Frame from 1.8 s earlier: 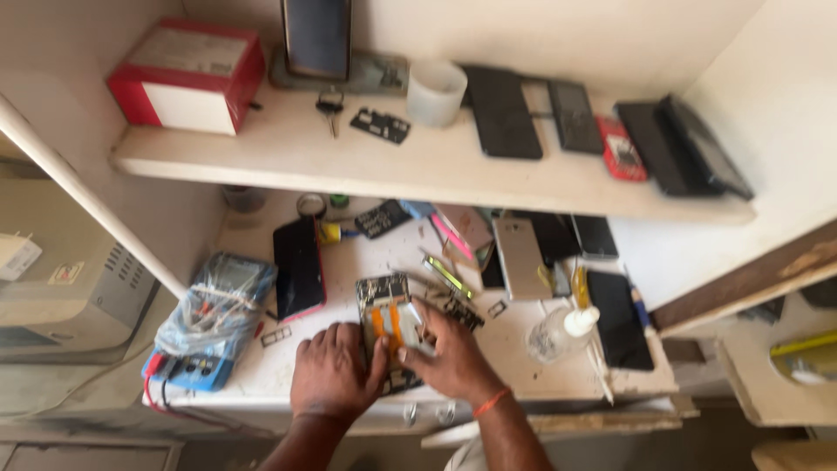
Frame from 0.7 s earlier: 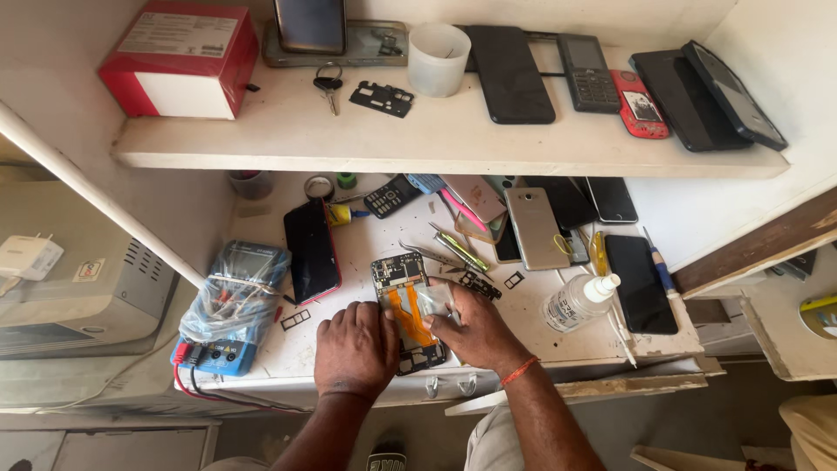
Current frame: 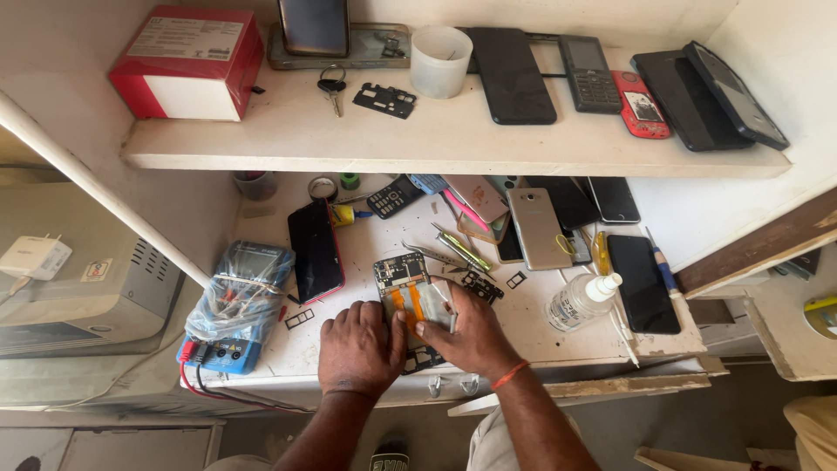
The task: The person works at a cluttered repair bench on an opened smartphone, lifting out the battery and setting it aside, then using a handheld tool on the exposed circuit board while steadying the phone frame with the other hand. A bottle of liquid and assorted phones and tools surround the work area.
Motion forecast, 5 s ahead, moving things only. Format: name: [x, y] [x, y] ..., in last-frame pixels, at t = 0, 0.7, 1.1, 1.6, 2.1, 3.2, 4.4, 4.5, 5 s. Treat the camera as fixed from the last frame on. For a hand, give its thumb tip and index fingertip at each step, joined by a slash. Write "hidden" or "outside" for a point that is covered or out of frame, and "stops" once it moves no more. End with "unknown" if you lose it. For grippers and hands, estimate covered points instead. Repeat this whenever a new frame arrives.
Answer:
opened smartphone with orange flex cables: [411, 311] [408, 295] [410, 299] [416, 301] [417, 298] [416, 288] stops
silver phone battery with green sticker: [438, 304] [433, 299] [432, 297] [440, 296] [441, 294] [443, 289] [433, 287] stops
left hand: [399, 315]/[378, 323] [398, 308]/[386, 305] [128, 312]/[100, 320] [109, 278]/[90, 331] [81, 294]/[70, 327] [394, 295]/[385, 302] [394, 299]/[380, 302] [394, 301]/[380, 301] [401, 303]/[380, 302]
right hand: [420, 325]/[431, 278] [426, 302]/[433, 262] [430, 301]/[432, 266] [435, 303]/[438, 273] [438, 300]/[441, 270] [442, 292]/[446, 281] [398, 313]/[445, 248] [401, 307]/[440, 249] [413, 299]/[426, 263]

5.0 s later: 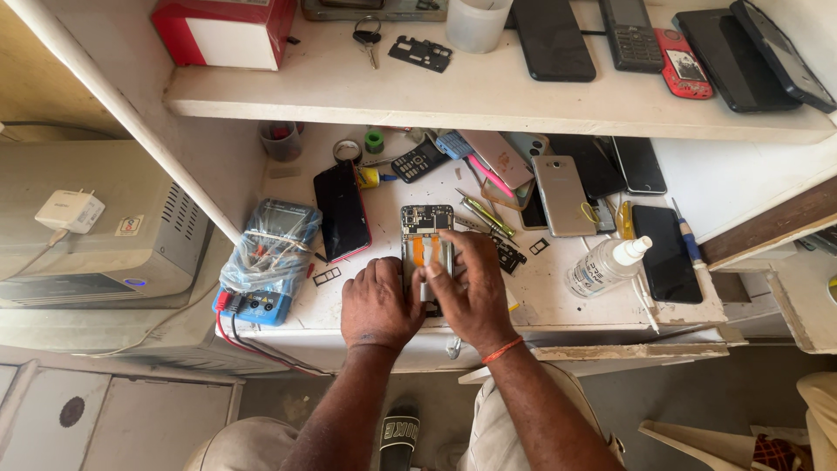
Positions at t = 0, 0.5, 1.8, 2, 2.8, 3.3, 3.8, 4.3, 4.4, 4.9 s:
silver phone battery with green sticker: [446, 255] [455, 263] [488, 302] stops
right hand: [430, 269]/[445, 235] [457, 263]/[464, 272] [483, 247]/[466, 253] [453, 258]/[458, 240] [445, 275]/[451, 234] [449, 273]/[452, 250] [445, 257]/[450, 249] [424, 276]/[453, 231] [422, 278]/[453, 233] [442, 258]/[453, 236]

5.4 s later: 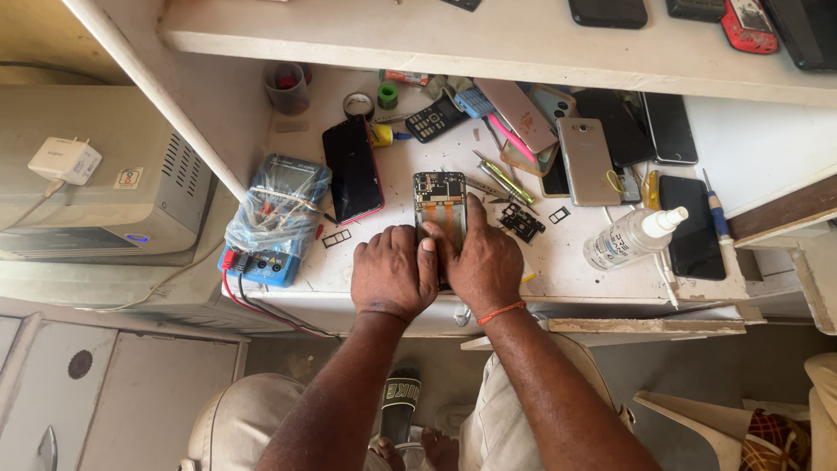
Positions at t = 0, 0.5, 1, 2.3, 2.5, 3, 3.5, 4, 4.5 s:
green precision screwdriver: [505, 181] [505, 181] [505, 181] [505, 181] [501, 178] [510, 186] [553, 185] [523, 193] [527, 222]
left hand: [427, 243]/[411, 245] [422, 240]/[411, 244] [417, 234]/[406, 243] [410, 238]/[403, 246] [410, 240]/[403, 246] [408, 240]/[403, 246] [409, 239]/[402, 246] [413, 240]/[404, 242] [429, 274]/[408, 233]
right hand: [427, 228]/[471, 194] [440, 217]/[469, 203] [453, 221]/[459, 211] [528, 215]/[521, 207] [517, 200]/[516, 184] [518, 206]/[524, 200] [551, 184]/[563, 177] [521, 201]/[531, 192] [523, 225]/[529, 218]

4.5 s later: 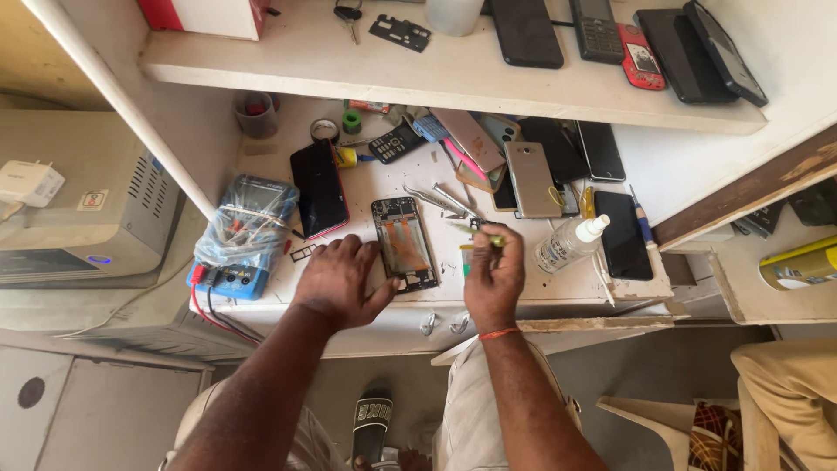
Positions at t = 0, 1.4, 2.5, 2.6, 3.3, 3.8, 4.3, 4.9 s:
green precision screwdriver: [480, 234] [463, 241] [457, 241] [455, 242] [477, 253] [477, 261] [457, 240] [454, 242]
right hand: [478, 238]/[483, 231] [466, 235]/[474, 225] [458, 234]/[465, 225] [456, 235]/[464, 225] [506, 217]/[489, 220] [507, 216]/[481, 232] [464, 231]/[463, 231] [457, 235]/[461, 235]

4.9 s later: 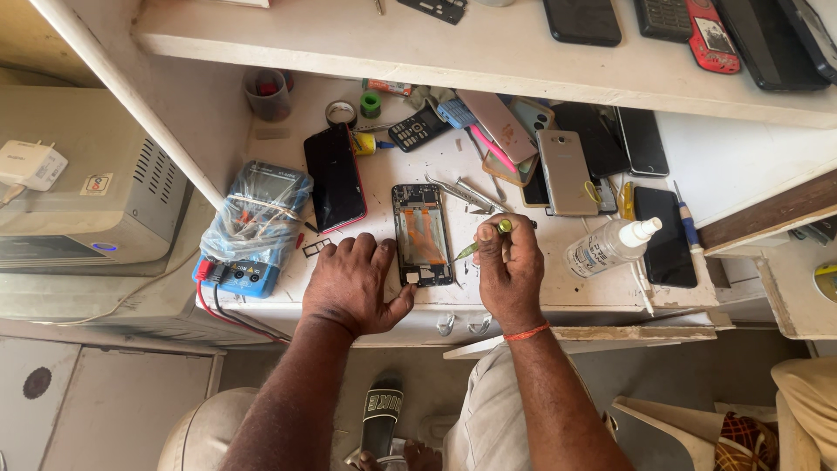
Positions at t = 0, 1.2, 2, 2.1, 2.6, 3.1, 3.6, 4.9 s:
green precision screwdriver: [481, 241] [465, 234] [463, 237] [465, 237] [467, 238] [460, 239] [470, 235] [465, 231]
right hand: [483, 231]/[486, 231] [458, 244]/[463, 202] [454, 248]/[463, 209] [459, 248]/[465, 209] [453, 246]/[467, 209] [460, 247]/[460, 209] [461, 241]/[471, 200] [462, 239]/[472, 198]

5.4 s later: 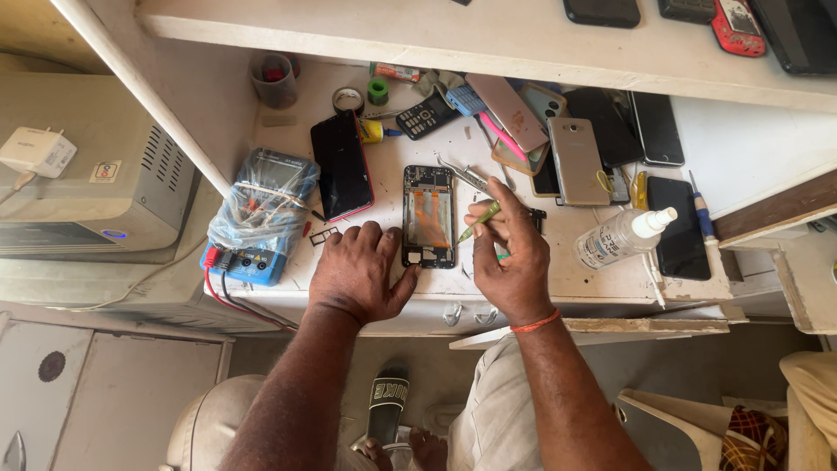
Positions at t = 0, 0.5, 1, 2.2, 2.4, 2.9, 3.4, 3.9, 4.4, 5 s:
green precision screwdriver: [479, 221] [477, 217] [480, 214] [491, 215] [490, 214] [492, 214] [490, 214] [499, 213] [488, 227] [489, 228]
left hand: [413, 272]/[392, 238] [411, 272]/[392, 236] [396, 270]/[389, 244] [410, 274]/[391, 235] stops
right hand: [475, 227]/[492, 179] [464, 231]/[482, 183] [473, 228]/[492, 179] [480, 222]/[511, 173] [484, 223]/[515, 169] [485, 224]/[518, 167] [478, 225]/[513, 170] [488, 222]/[525, 172] [481, 238]/[503, 185] [479, 242]/[499, 188]

